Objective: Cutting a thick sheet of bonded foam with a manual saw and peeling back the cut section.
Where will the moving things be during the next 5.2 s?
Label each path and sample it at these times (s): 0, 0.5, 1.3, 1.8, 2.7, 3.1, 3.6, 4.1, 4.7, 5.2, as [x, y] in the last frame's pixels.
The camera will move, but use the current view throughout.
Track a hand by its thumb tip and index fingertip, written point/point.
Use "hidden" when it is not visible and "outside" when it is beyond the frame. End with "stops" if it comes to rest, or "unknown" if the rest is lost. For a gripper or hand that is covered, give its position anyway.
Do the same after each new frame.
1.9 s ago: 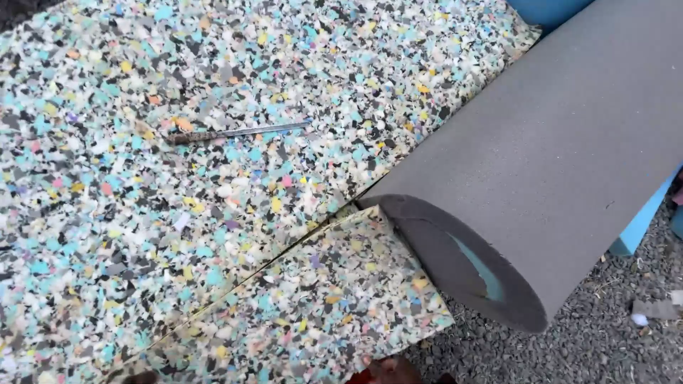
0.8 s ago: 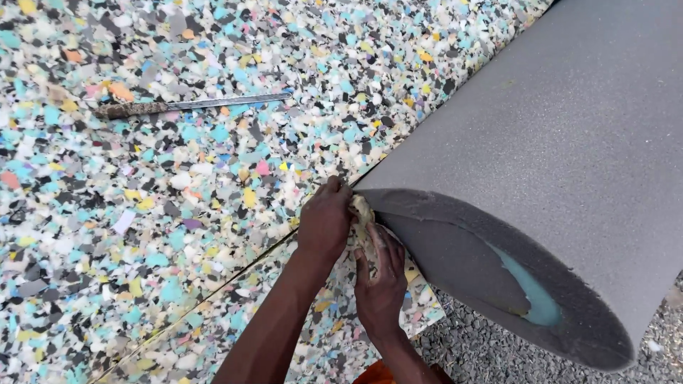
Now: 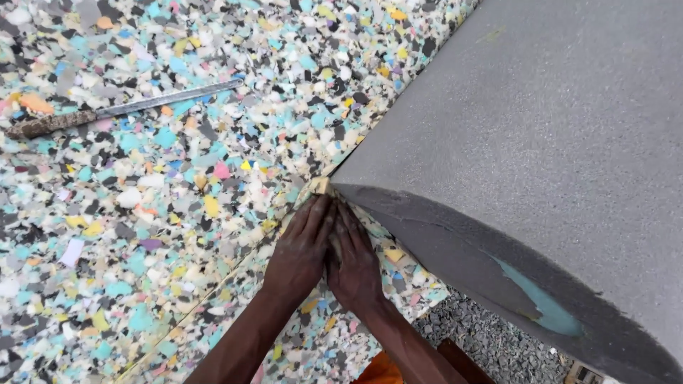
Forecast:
long speckled bonded foam sheet: [299, 325] [298, 328] [297, 319] [300, 340] outside outside outside outside outside outside
left hand: [327, 239]/[335, 211] [335, 250]/[345, 220] [342, 232]/[331, 203] [354, 264]/[350, 221] [269, 340]/[234, 314] [268, 341]/[227, 314] [271, 340]/[226, 313] outside/[196, 362] outside outside
right hand: [326, 246]/[331, 214] [351, 263]/[356, 226] [339, 261]/[335, 223] [372, 310]/[382, 260] [252, 318]/[238, 285] [274, 284]/[276, 236] [288, 257]/[300, 215] outside/[220, 337] outside outside

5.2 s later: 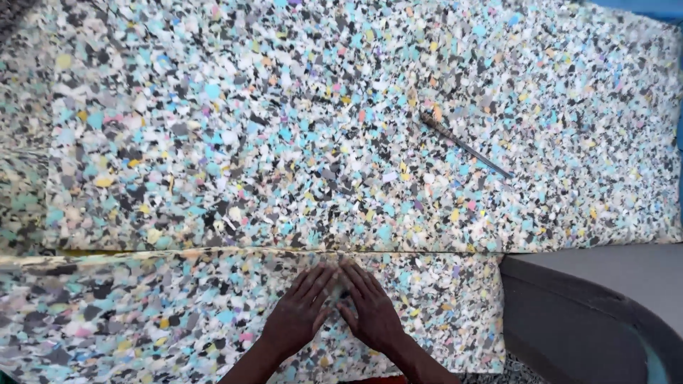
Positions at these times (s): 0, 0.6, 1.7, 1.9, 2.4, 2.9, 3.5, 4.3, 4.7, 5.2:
long speckled bonded foam sheet: [245, 318] [255, 318] [203, 329] [190, 322] [193, 315] [129, 323] [113, 317] [88, 324] [91, 313] [76, 313]
left hand: [332, 307]/[334, 275] [333, 306]/[325, 265] [185, 303]/[176, 281] [189, 299]/[172, 274] [226, 300]/[222, 264] [89, 281]/[49, 265] [95, 258]/[59, 244] [92, 273]/[53, 257] [53, 252]/[15, 240] [71, 252]/[18, 242]
right hand: [335, 304]/[339, 270] [353, 298]/[357, 263] [239, 326]/[238, 291] [235, 323]/[234, 288] [238, 305]/[235, 268] [143, 318]/[130, 288] [142, 314]/[133, 279] [104, 298]/[87, 271] [31, 238]/[19, 219] [25, 234]/[6, 207]

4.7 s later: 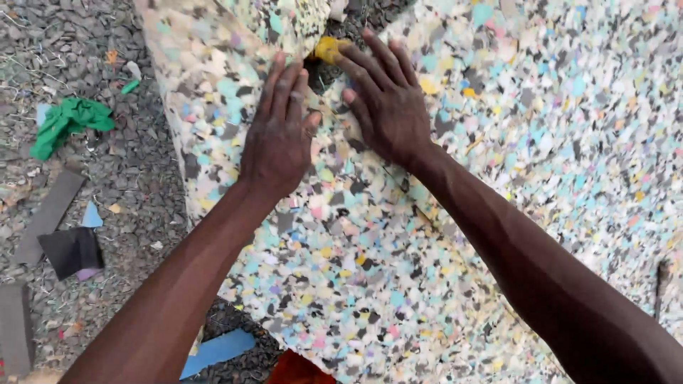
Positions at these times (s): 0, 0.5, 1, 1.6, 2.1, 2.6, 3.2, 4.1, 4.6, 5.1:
long saw knife with wrapped handle: [660, 288] [660, 288] [660, 288] [660, 288] [666, 296] outside [501, 292] [300, 105] [285, 73] [300, 98]
long speckled bonded foam sheet: [309, 213] [309, 207] [316, 220] [418, 319] [462, 345] [385, 290] [298, 230] [229, 69] [228, 58] [215, 47]
left hand: [321, 115]/[306, 71] [332, 129]/[322, 83] [377, 173]/[361, 134] [402, 189]/[416, 162] [519, 260]/[536, 223] [492, 312]/[499, 269] [334, 190]/[299, 134] [271, 150]/[275, 104] [290, 108]/[295, 88] [291, 88]/[285, 84]
right hand: [346, 94]/[338, 57] [360, 90]/[359, 39] [432, 128]/[430, 90] [676, 326]/outside [659, 297]/[667, 298] outside unknown

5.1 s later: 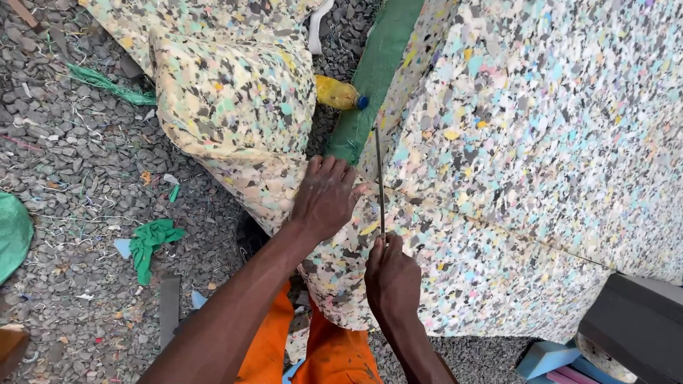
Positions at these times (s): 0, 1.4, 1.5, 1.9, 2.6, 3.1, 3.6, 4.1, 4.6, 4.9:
long saw knife with wrapped handle: [381, 197] [368, 259] [372, 220] [368, 226] [360, 298] [350, 248] [345, 288] [343, 332] [368, 322] [357, 226]
long speckled bonded foam sheet: [288, 176] [279, 174] [279, 175] [270, 171] [258, 159] [250, 158] [241, 152] [238, 148] [243, 152] [244, 176]
left hand: [363, 185]/[349, 176] [353, 178]/[347, 167] [353, 178]/[345, 167] [347, 173]/[336, 167] [333, 169]/[323, 153] [312, 172]/[304, 160] [292, 176]/[284, 160] [273, 175]/[266, 161] [278, 176]/[261, 172] [342, 263]/[342, 260]
right hand: [378, 243]/[379, 245] [355, 304]/[358, 319] [361, 276]/[358, 302] [364, 275]/[358, 301] [358, 334]/[355, 352] [348, 292]/[345, 321] [345, 333]/[341, 364] [350, 375]/outside [374, 374]/[381, 383] [358, 266]/[376, 287]

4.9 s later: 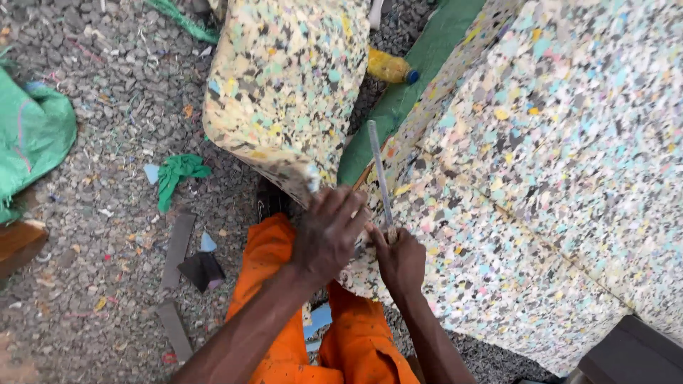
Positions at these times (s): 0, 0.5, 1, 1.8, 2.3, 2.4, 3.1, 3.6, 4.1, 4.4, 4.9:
long saw knife with wrapped handle: [381, 183] [375, 161] [378, 160] [361, 167] [361, 170] [360, 167] [383, 274] [351, 274] [325, 270] [333, 289] [326, 281]
long speckled bonded foam sheet: [288, 96] [284, 136] [280, 128] [286, 120] [297, 110] [302, 107] [374, 90] [390, 71] [385, 75] [383, 69] [398, 62]
left hand: [363, 206]/[363, 205] [373, 233]/[363, 201] [371, 235]/[362, 208] [396, 233]/[375, 219] [388, 254]/[373, 248] [367, 266]/[342, 266] [329, 237]/[312, 234] [325, 232]/[305, 227] [323, 230]/[304, 230] [331, 214]/[305, 222] [329, 212]/[308, 217]
right hand: [374, 222]/[386, 249] [377, 220]/[383, 248] [384, 210]/[400, 236] [383, 209]/[403, 238] [363, 227]/[381, 236] [361, 225]/[380, 235] [396, 284]/[391, 297] [366, 283]/[373, 301] [333, 280]/[351, 306] [350, 305]/[358, 326] [334, 290]/[342, 309]

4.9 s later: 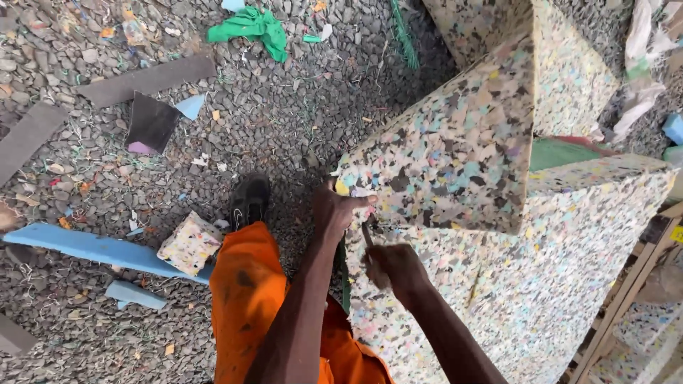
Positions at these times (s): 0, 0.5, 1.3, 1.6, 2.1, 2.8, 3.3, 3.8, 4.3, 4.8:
long saw knife with wrapped handle: [368, 239] [385, 231] [376, 231] [376, 234] [373, 229] [377, 255] [386, 245] [377, 235] [376, 263] [374, 256]
long speckled bonded foam sheet: [459, 149] [405, 89] [391, 92] stops
left hand: [370, 192]/[327, 181] [289, 133]/[258, 131] [368, 236]/[361, 233] [366, 234]/[360, 231] [364, 233]/[360, 229] [352, 227]/[347, 224] [348, 226]/[342, 223] [367, 241]/[349, 218] [363, 245]/[331, 230] [360, 247]/[341, 259]
right hand: [368, 253]/[364, 274] [392, 284]/[396, 297] [382, 295]/[382, 299] [383, 292]/[379, 297] [383, 300]/[377, 304] [381, 309]/[382, 332] [396, 310]/[389, 314] [386, 295]/[388, 300] [374, 296]/[372, 320] [380, 303]/[380, 323]

